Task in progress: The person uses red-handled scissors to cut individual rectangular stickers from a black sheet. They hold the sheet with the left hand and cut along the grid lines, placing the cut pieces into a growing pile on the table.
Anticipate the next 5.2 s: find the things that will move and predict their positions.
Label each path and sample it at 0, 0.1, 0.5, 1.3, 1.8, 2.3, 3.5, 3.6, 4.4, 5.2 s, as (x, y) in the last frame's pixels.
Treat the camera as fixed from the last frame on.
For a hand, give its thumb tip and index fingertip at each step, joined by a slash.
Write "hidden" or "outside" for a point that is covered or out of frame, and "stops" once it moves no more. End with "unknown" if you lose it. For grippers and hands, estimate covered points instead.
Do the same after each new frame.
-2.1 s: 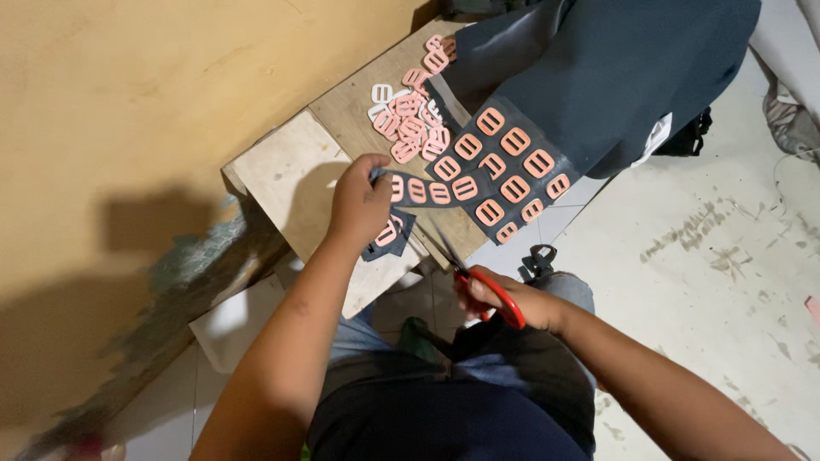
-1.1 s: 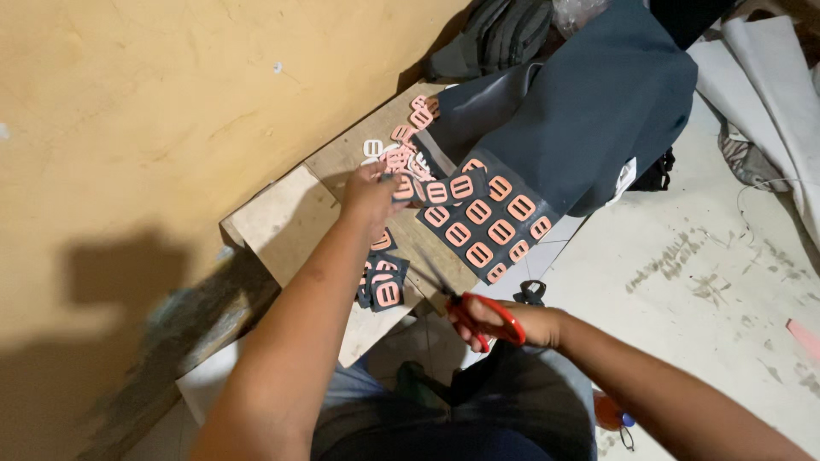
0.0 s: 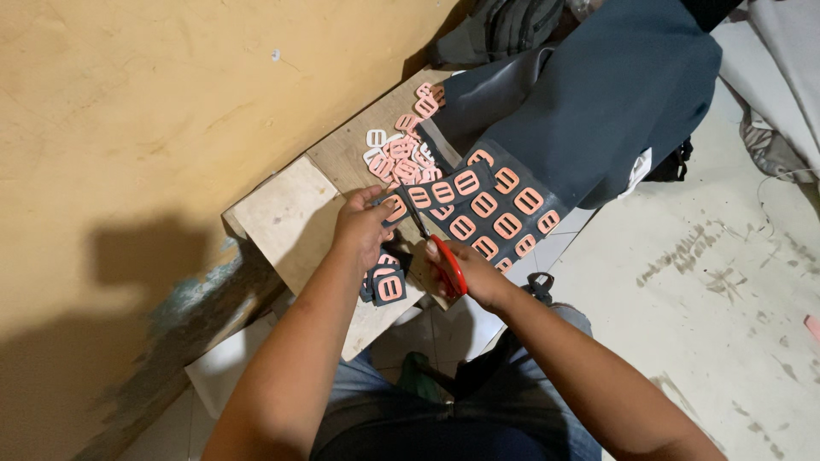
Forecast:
red-handled scissors: (436, 250) (435, 250) (437, 256) (436, 280) (448, 269) (441, 262) (438, 292) (443, 287) (451, 262) (449, 276)
black cutout with pink buckle shape: (466, 182) (465, 183) (466, 183) (453, 185) (433, 177) (436, 194) (428, 201) (418, 183) (433, 206) (430, 218)
black cutout with pink buckle shape: (443, 192) (442, 192) (443, 192) (430, 197) (420, 192) (418, 204) (408, 220) (402, 204) (406, 222) (388, 226)
black cutout with pink buckle shape: (419, 197) (419, 198) (419, 201) (410, 211) (398, 210) (395, 220) hidden hidden hidden hidden
black cutout with pink buckle shape: (393, 207) (394, 208) (393, 214) (390, 229) (388, 239) (388, 239) (388, 239) (388, 239) (388, 239) hidden
left hand: (392, 202)/(383, 190) (392, 203)/(383, 190) (392, 208)/(383, 196) (413, 216)/(410, 188) (402, 206)/(401, 192) (397, 217)/(392, 199) (410, 218)/(408, 197) (403, 200)/(404, 188) (405, 211)/(400, 191) (390, 219)/(386, 206)
right hand: (428, 242)/(428, 264) (428, 243)/(429, 265) (428, 251)/(433, 272) (425, 283)/(433, 285) (442, 263)/(440, 286) (432, 259)/(435, 276) (427, 298)/(432, 301) (434, 292)/(440, 305) (441, 267)/(442, 272) (438, 276)/(453, 277)

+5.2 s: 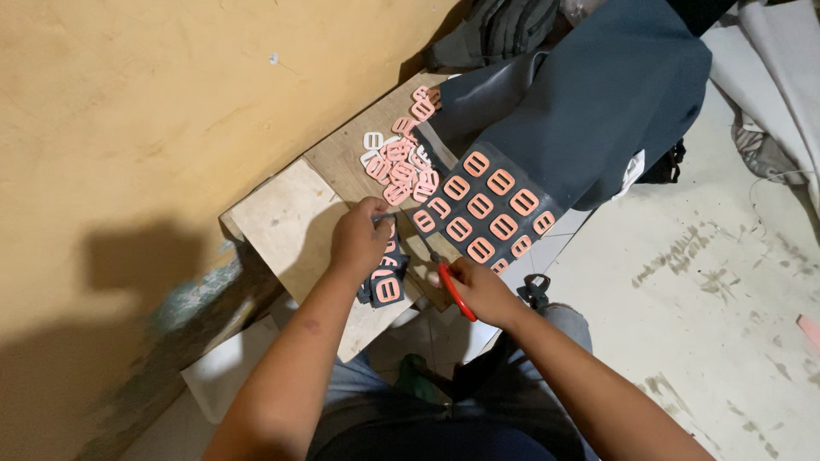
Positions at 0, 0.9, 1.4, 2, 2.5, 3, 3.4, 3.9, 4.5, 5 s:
red-handled scissors: (446, 277) (443, 268) (458, 266) (459, 277) (462, 268) (464, 260) (480, 265) (465, 231) (456, 225) (464, 233)
black cutout with pink buckle shape: (424, 220) (424, 220) (424, 220) (424, 220) (424, 220) (420, 229) (425, 226) (412, 186) (414, 182) (420, 194)
left hand: (388, 220)/(383, 207) (441, 374)/(434, 372) (447, 374)/(438, 373) (457, 337)/(448, 339) (446, 323)/(448, 328) (416, 243)/(413, 214) (424, 238)/(422, 210) (423, 182)/(419, 168) (422, 175)/(415, 158) (431, 190)/(420, 172)
right hand: (435, 277)/(450, 278) (439, 267)/(448, 275) (450, 267)/(446, 270) (452, 276)/(449, 272) (455, 271)/(454, 273) (457, 261)/(456, 271) (469, 264)/(470, 275) (455, 242)/(446, 238) (458, 229)/(432, 231) (464, 242)/(445, 245)

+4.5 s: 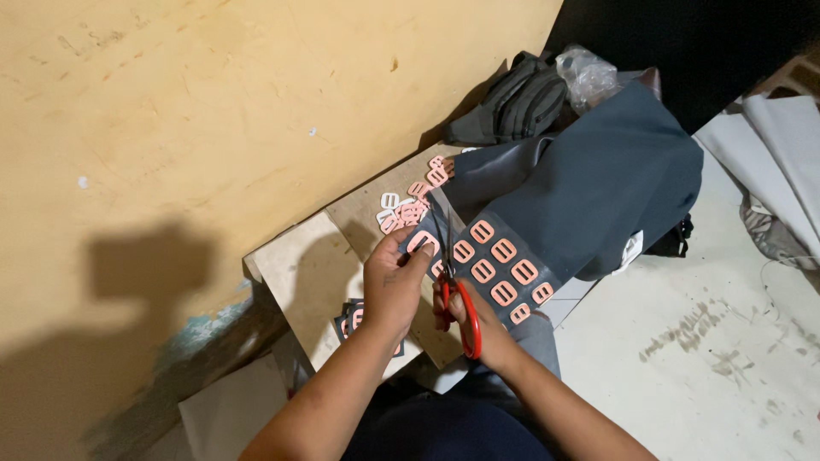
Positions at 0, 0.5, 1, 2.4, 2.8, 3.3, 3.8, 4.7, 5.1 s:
red-handled scissors: (456, 292) (464, 300) (473, 317) (469, 323) (478, 336) (474, 338) (479, 339) (480, 341) (487, 349)
black cutout with pink buckle shape: (423, 246) (427, 257) (425, 269) (431, 286) (434, 290) (437, 302) stops
left hand: (429, 246)/(424, 229) (436, 259)/(428, 241) (435, 271)/(428, 252) (436, 285)/(435, 266) (434, 288)/(430, 273) (444, 299)/(441, 283) (441, 298)/(435, 281) (446, 306)/(450, 302) (442, 307)/(448, 305)
right hand: (457, 297)/(435, 294) (462, 309)/(446, 309) (471, 324)/(457, 327) (469, 323)/(455, 335) (476, 338)/(465, 347) (468, 343)/(460, 345) (474, 344)/(467, 352) (474, 347)/(466, 351) (483, 353)/(474, 357)

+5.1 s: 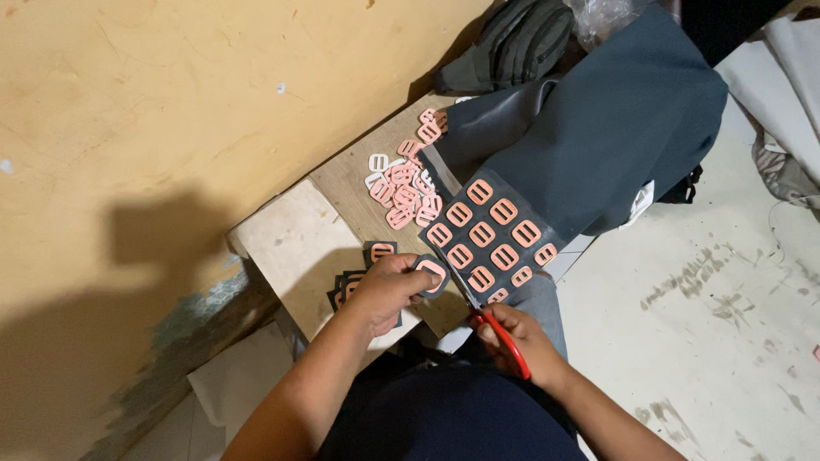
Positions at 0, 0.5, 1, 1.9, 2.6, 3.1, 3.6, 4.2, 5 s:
red-handled scissors: (487, 319) (494, 324) (494, 324) (490, 310) (482, 307) (475, 281) (468, 238) (465, 280) (458, 282)
black cutout with pink buckle shape: (430, 275) (438, 290) (437, 291) (353, 236) stops
black cutout with pink buckle shape: (381, 252) (381, 252) (381, 252) (381, 252) (396, 259) (419, 277) (422, 268) (416, 246) (421, 249)
left hand: (437, 280)/(444, 277) (445, 297)/(453, 289) (446, 299)/(452, 292) (391, 260)/(365, 251) (395, 255)/(386, 254) (412, 266)/(413, 261) (421, 292)/(412, 244) (421, 241)/(414, 229) (422, 241)/(413, 228)
right hand: (483, 325)/(474, 327) (483, 332)/(485, 329) (483, 334)/(489, 336) (485, 313)/(483, 323) (472, 314)/(474, 320) (449, 308)/(461, 292) (440, 260)/(453, 245) (450, 284)/(446, 277) (450, 290)/(446, 289)

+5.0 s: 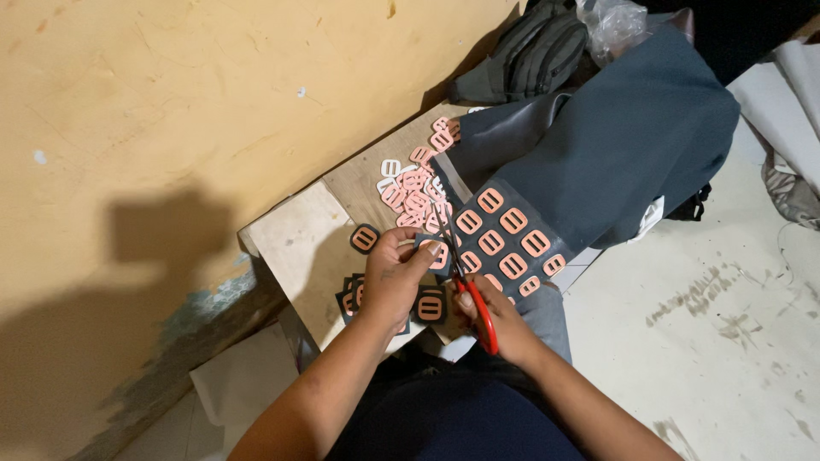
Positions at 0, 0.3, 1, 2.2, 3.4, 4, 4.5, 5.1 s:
red-handled scissors: (468, 288) (473, 293) (497, 269) (476, 300) (477, 302) (488, 315) (486, 310) (479, 308)
black cutout with pink buckle shape: (434, 254) (433, 256) (451, 290) (436, 262) (440, 267) (434, 270) (441, 271) (441, 274)
left hand: (434, 246)/(425, 233) (434, 249)/(420, 230) (458, 290)/(457, 271) (439, 259)/(435, 247) (446, 265)/(451, 263) (443, 268)/(448, 266) (450, 279)/(453, 269) (451, 280)/(456, 271)
right hand: (460, 296)/(454, 295) (465, 300)/(458, 298) (468, 297)/(472, 282) (468, 309)/(462, 307) (470, 312)/(464, 310) (481, 322)/(476, 323) (478, 318)/(471, 315) (470, 315)/(466, 312)

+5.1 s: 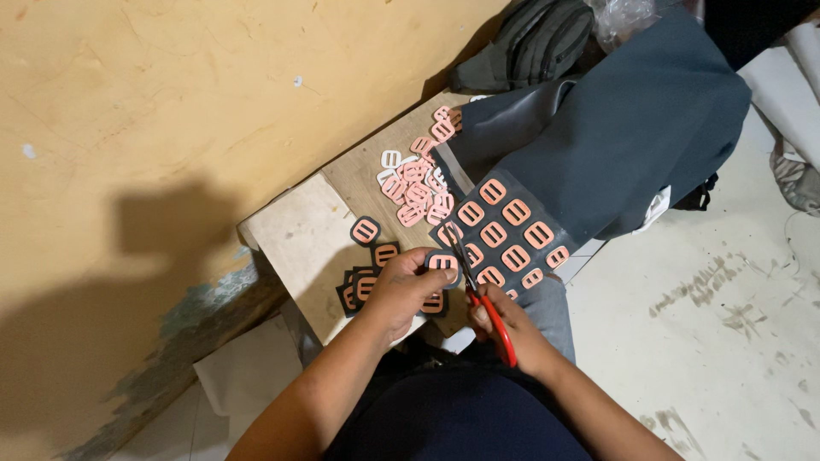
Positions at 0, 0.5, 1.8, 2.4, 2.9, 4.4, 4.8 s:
red-handled scissors: (480, 301) (488, 308) (493, 302) (499, 283) (532, 223) (574, 159) (574, 159)
black cutout with pink buckle shape: (442, 268) (437, 268) (379, 231) stops
black cutout with pink buckle shape: (433, 302) (433, 302) (427, 290) (453, 288) (375, 263) stops
left hand: (453, 274)/(457, 264) (445, 278)/(452, 267) (434, 295)/(434, 273) (451, 288)/(448, 273) (379, 262)/(368, 246) outside (484, 329)/(525, 268)
right hand: (472, 309)/(467, 305) (481, 313)/(475, 314) (484, 305)/(482, 311) (466, 310)/(477, 289) (528, 241)/(553, 221) (560, 259)/(551, 258) (553, 269)/(542, 271)

